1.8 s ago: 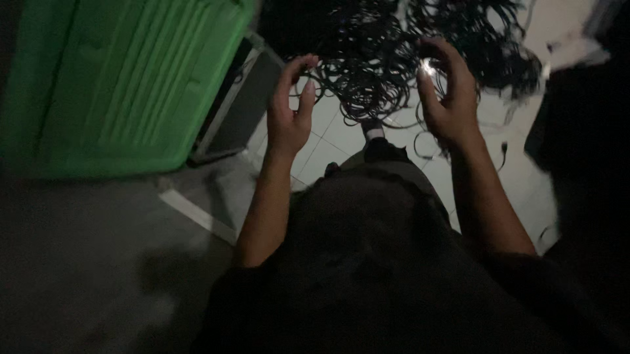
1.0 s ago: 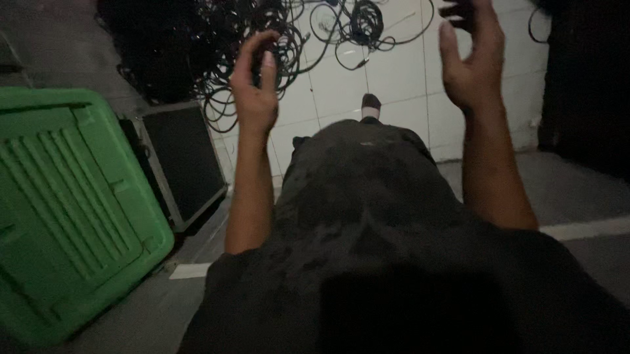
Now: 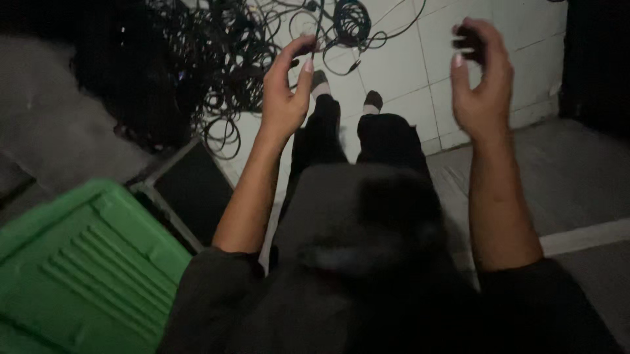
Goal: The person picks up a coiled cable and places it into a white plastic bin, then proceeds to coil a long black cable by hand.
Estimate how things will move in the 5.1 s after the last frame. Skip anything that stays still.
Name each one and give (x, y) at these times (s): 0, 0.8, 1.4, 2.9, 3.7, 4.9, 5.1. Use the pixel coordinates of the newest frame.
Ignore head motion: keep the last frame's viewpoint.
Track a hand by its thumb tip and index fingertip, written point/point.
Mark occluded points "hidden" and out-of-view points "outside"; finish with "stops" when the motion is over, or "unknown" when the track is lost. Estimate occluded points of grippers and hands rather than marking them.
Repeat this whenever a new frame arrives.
coiled black cable: (351, 23) (351, 23) (349, 23) (354, 65) outside outside outside
left hand: (309, 65)/(310, 40) (327, 55)/(325, 53) (346, 45)/(333, 43) (310, 55)/(307, 24) outside unknown
right hand: (457, 54)/(467, 24) (373, 49)/(374, 44) (357, 41)/(366, 37) (356, 139)/(357, 84) outside outside outside

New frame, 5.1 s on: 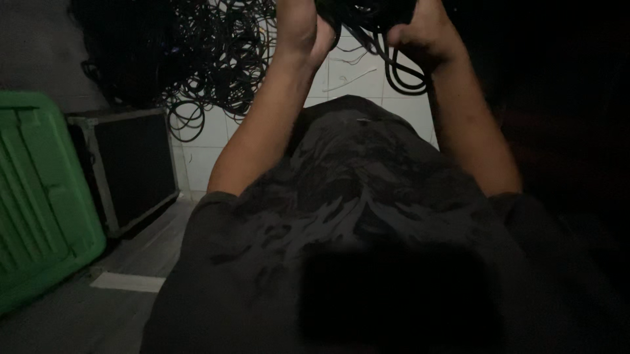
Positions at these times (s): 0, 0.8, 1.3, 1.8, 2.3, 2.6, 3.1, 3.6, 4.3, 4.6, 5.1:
coiled black cable: (366, 18) outside outside outside (363, 13) (345, 24) outside outside outside outside outside
left hand: outside outside outside/(376, 68) outside outside outside/(331, 4) outside outside outside outside outside
right hand: (372, 42)/(370, 0) outside outside outside (366, 37)/(372, 9) (358, 46)/(355, 9) outside outside outside outside unknown

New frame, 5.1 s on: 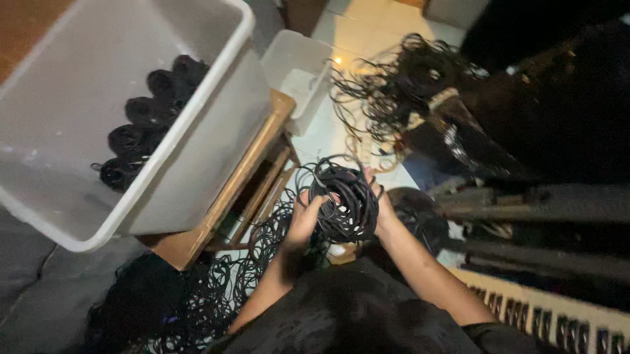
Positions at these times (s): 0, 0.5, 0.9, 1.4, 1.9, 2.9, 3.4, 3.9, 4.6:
coiled black cable: (341, 201) (320, 170) (273, 142) (210, 108) (120, 20) (182, 64) (191, 72) (190, 71) hidden
left hand: (321, 195)/(325, 192) (299, 172)/(305, 170) (250, 153)/(254, 148) (194, 114)/(210, 108) (51, 10)/(67, 5) (177, 73)/(171, 72) (196, 92)/(177, 94) (195, 94)/(170, 75) (73, 101)/(62, 104)
right hand: (366, 168)/(342, 173) (323, 129)/(314, 127) (297, 102)/(279, 96) (192, 80)/(187, 54) outside/(100, 8) (185, 58)/(198, 45) (205, 98)/(198, 76) (199, 97)/(190, 73) (112, 86)/(98, 83)

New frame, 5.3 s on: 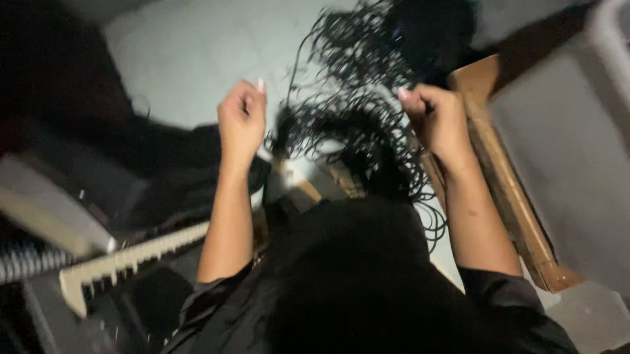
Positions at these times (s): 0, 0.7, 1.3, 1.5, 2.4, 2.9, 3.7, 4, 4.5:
left hand: (262, 88)/(259, 103) (199, 91)/(196, 81) outside outside outside outside outside outside outside
right hand: (404, 96)/(415, 117) (341, 72)/(338, 56) outside outside outside outside outside outside outside

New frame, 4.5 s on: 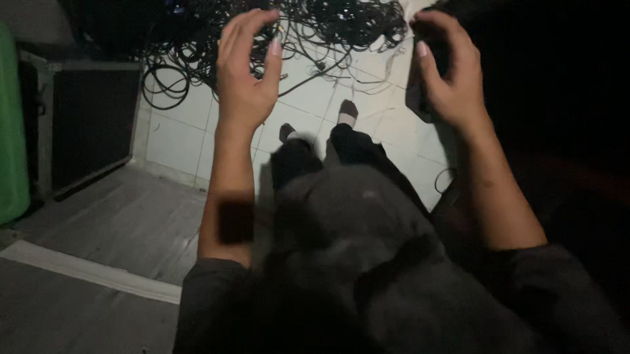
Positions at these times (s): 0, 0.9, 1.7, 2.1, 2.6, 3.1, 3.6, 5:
long thick black cable: (310, 80) (310, 80) (298, 93) (302, 110) (326, 134) (354, 176) (342, 161) (455, 171)
left hand: (275, 44)/(273, 18) (274, 85)/(270, 82) (283, 109)/(285, 112) (293, 107)/(293, 105) (279, 113)/(286, 126) (304, 136)/(308, 154) (333, 164)/(354, 161) (432, 187)/(426, 171)
right hand: (421, 49)/(422, 18) (324, 75)/(322, 68) (303, 83)/(305, 88) (314, 90)/(307, 95) (348, 83)/(341, 91) (387, 103)/(372, 108) (360, 168)/(355, 157) (476, 195)/(480, 172)

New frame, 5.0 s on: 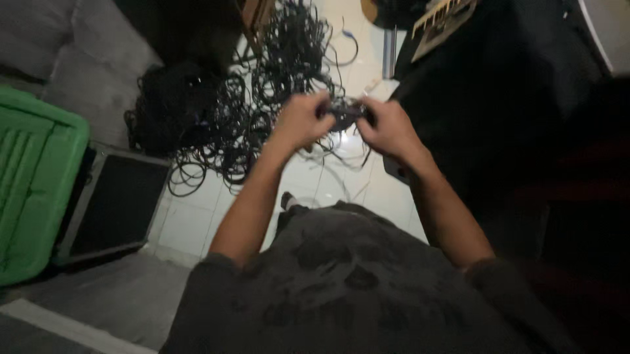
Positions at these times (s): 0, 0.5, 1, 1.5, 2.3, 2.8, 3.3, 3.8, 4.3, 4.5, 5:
long thick black cable: (345, 110) (364, 74) (385, 77) (379, 98) (374, 117) (377, 116) (386, 95) (396, 100) (386, 106) (370, 119) (373, 112)
left hand: (329, 117)/(324, 110) (330, 85)/(326, 74) (343, 94)/(335, 92) (343, 113)/(339, 101) (367, 124)/(362, 113) (348, 129)/(345, 118) (335, 119)/(331, 111) (342, 122)/(341, 110) (328, 117)/(331, 105) (356, 124)/(358, 109) (359, 119)/(359, 100)
right hand: (362, 123)/(359, 107) (407, 87)/(400, 75) (441, 84)/(435, 82) (419, 101)/(414, 90) (383, 125)/(379, 110) (409, 118)/(405, 103) (447, 96)/(441, 90) (450, 98)/(440, 91) (437, 118)/(436, 96) (379, 132)/(371, 118) (391, 121)/(388, 100)

